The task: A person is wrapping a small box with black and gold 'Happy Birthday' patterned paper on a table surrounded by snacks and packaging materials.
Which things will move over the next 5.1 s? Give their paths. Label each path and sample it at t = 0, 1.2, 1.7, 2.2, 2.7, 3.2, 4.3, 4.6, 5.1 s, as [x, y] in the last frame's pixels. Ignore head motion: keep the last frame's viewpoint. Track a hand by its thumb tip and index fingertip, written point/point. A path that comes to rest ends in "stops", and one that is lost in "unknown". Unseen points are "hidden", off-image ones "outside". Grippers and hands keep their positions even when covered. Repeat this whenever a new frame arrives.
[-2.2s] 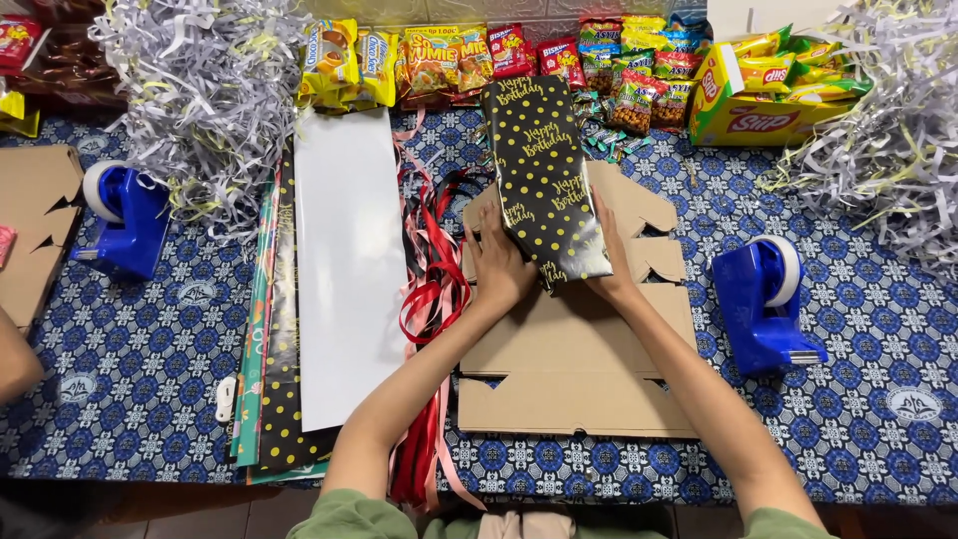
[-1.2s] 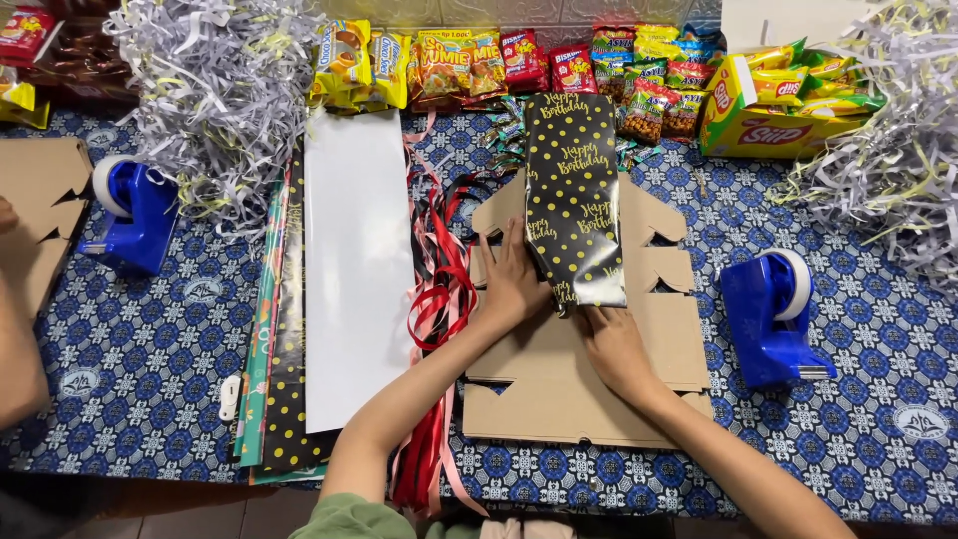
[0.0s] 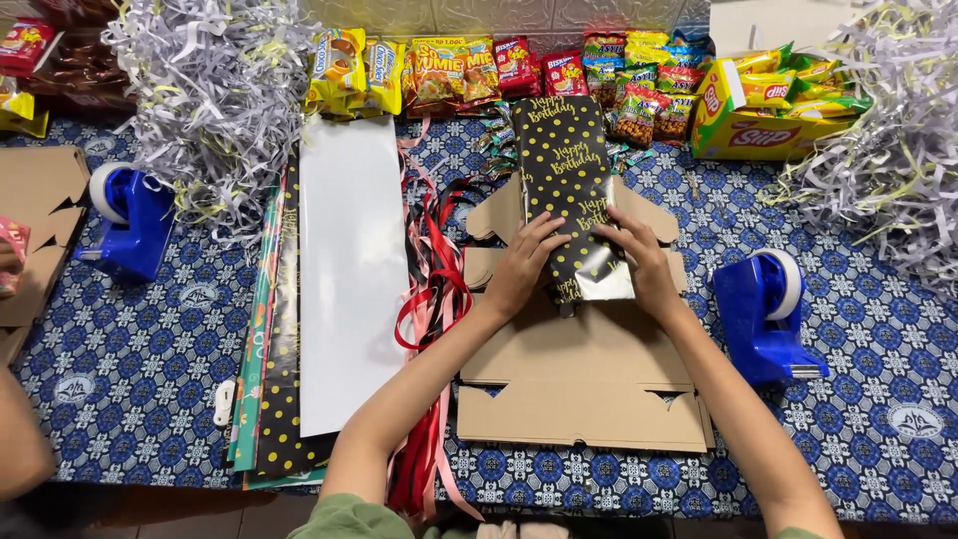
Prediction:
left hand: [548, 246]/[573, 232] [574, 269]/[593, 251] [580, 259]/[596, 252] [580, 260]/[589, 256] [584, 270]/[598, 265] [583, 269]/[598, 265] [591, 295]/[579, 280] stops
right hand: [614, 247]/[599, 225] [597, 259]/[590, 257] [597, 260]/[596, 259] [590, 277]/[587, 268] [639, 315]/[601, 269] [618, 273]/[620, 257] [617, 266]/[617, 276] [609, 275]/[603, 271] [606, 248]/[598, 255]

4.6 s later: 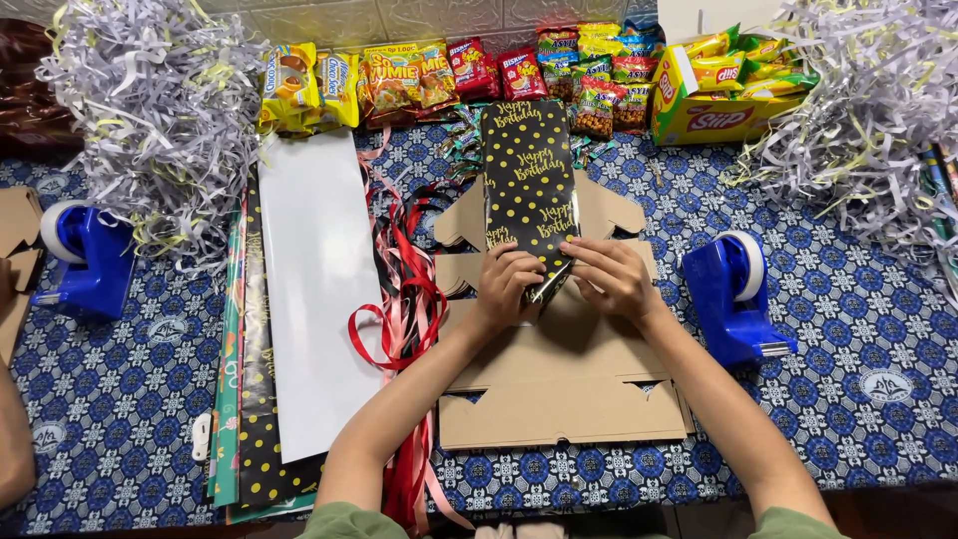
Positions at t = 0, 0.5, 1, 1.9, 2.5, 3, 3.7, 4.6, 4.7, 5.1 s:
left hand: [547, 293]/[541, 279] [555, 293]/[547, 279] [551, 282]/[557, 283] [555, 289]/[553, 288] [538, 335]/[557, 282] [538, 284]/[551, 236] [543, 253]/[556, 246] [535, 255]/[534, 239] [535, 257]/[534, 239] [545, 267]/[549, 251]
right hand: [573, 274]/[568, 270] [568, 247]/[561, 255] [568, 248]/[562, 255] [568, 254]/[562, 259] [569, 247]/[550, 243] [573, 238]/[560, 227] [568, 233]/[554, 214] [549, 270]/[535, 258] [547, 278]/[532, 259] [540, 283]/[529, 273]

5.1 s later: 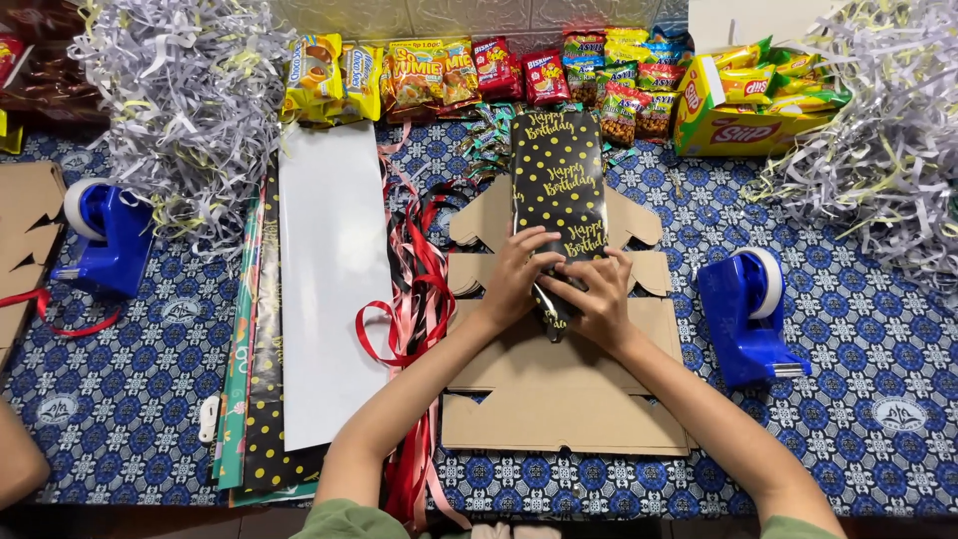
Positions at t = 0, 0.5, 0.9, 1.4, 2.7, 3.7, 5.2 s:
box wrapped in black and gold birthday paper: [558, 202] [568, 199] [568, 198] [564, 196] [546, 190] [552, 189] [541, 187]
left hand: [559, 273]/[564, 257] [532, 265]/[541, 249] [539, 269]/[545, 271] [539, 266]/[538, 271] [567, 297]/[579, 298] [525, 265]/[500, 234] [529, 341]/[530, 289]
right hand: [554, 288]/[544, 278] [560, 285]/[556, 289] [563, 280]/[561, 287] [561, 280]/[558, 288] [568, 268]/[556, 257] [604, 257]/[599, 221] [567, 310]/[567, 279]

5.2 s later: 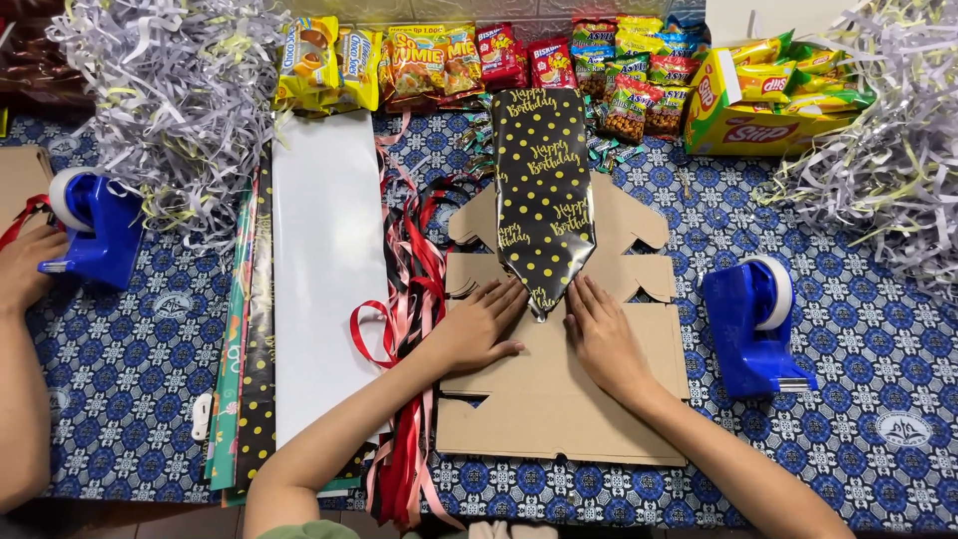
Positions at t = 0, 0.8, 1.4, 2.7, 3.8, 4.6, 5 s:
box wrapped in black and gold birthday paper: [543, 189] [542, 189] [542, 189] [545, 188] [542, 189] [527, 189] [519, 188]
left hand: [526, 348]/[529, 294] [548, 353]/[533, 299] [548, 350]/[533, 303] [539, 312]/[533, 306] [534, 313]/[533, 310] [529, 311]/[533, 304] [513, 284]/[518, 275]
right hand: [567, 317]/[568, 284] [566, 316]/[560, 287] [562, 319]/[546, 313] [567, 320]/[549, 313] [576, 277]/[612, 238] [592, 213]/[580, 189] [560, 224]/[539, 212]

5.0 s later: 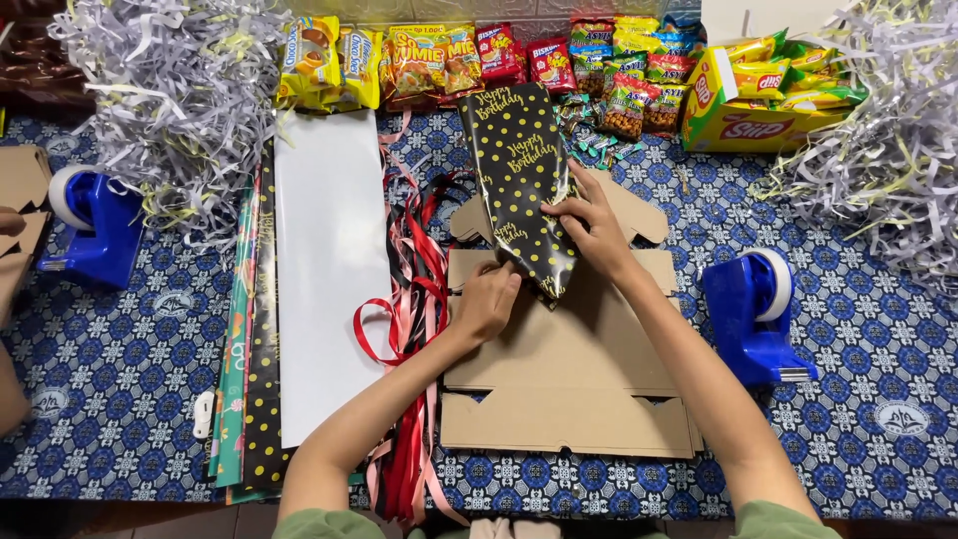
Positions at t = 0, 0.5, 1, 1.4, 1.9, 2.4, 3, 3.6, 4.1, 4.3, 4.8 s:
box wrapped in black and gold birthday paper: [522, 183] [524, 182] [563, 208] [576, 211] [569, 209] [570, 206] [572, 204] [571, 201] stops
left hand: [517, 278]/[521, 270] [524, 248]/[505, 283] [530, 282]/[516, 305] [555, 297]/[535, 313] [580, 299]/[535, 317] [576, 299]/[529, 317] [541, 271]/[524, 263] [556, 285]/[569, 248] [558, 288]/[561, 245] stops
right hand: [563, 217]/[542, 206] [571, 239]/[544, 221] [601, 272]/[578, 257] [613, 242]/[584, 234] [617, 262]/[584, 239] [567, 284]/[587, 243] [569, 287]/[589, 245] [570, 284]/[588, 244] [583, 293]/[620, 274] [559, 343]/[568, 301] [569, 305]/[566, 312]

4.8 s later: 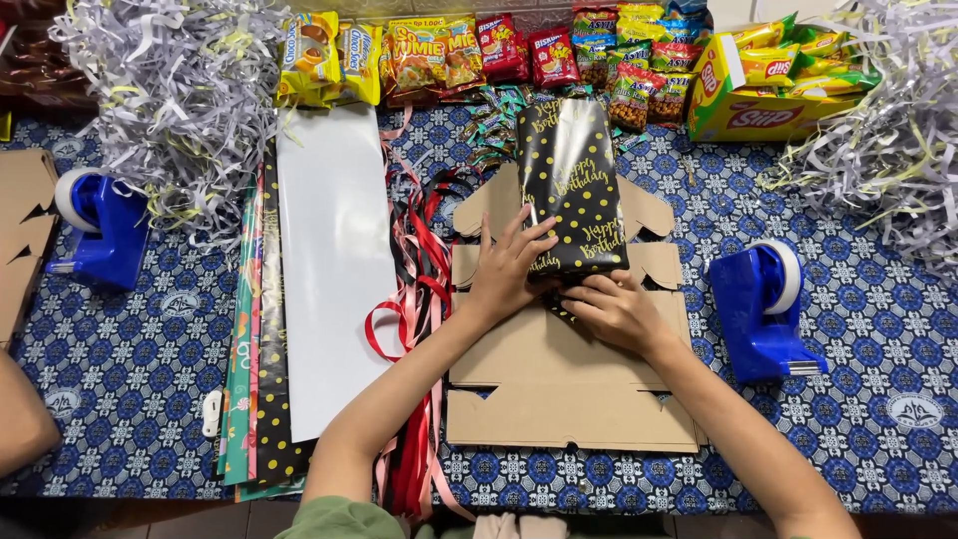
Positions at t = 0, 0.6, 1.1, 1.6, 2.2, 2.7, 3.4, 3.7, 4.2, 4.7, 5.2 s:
left hand: [559, 282]/[557, 240] [556, 284]/[560, 243] [555, 286]/[565, 247] [558, 287]/[565, 246] [565, 282]/[567, 253] [569, 276]/[579, 256] [546, 238]/[566, 210] [571, 254]/[598, 238] [598, 172]/[610, 142] [551, 159]/[518, 135] [562, 213]/[535, 161]
right hand: [573, 301]/[571, 308] [575, 298]/[571, 301] [573, 283]/[575, 289] [579, 273]/[580, 283] [590, 289]/[599, 259] [578, 272]/[584, 275] [578, 269]/[587, 270] stops

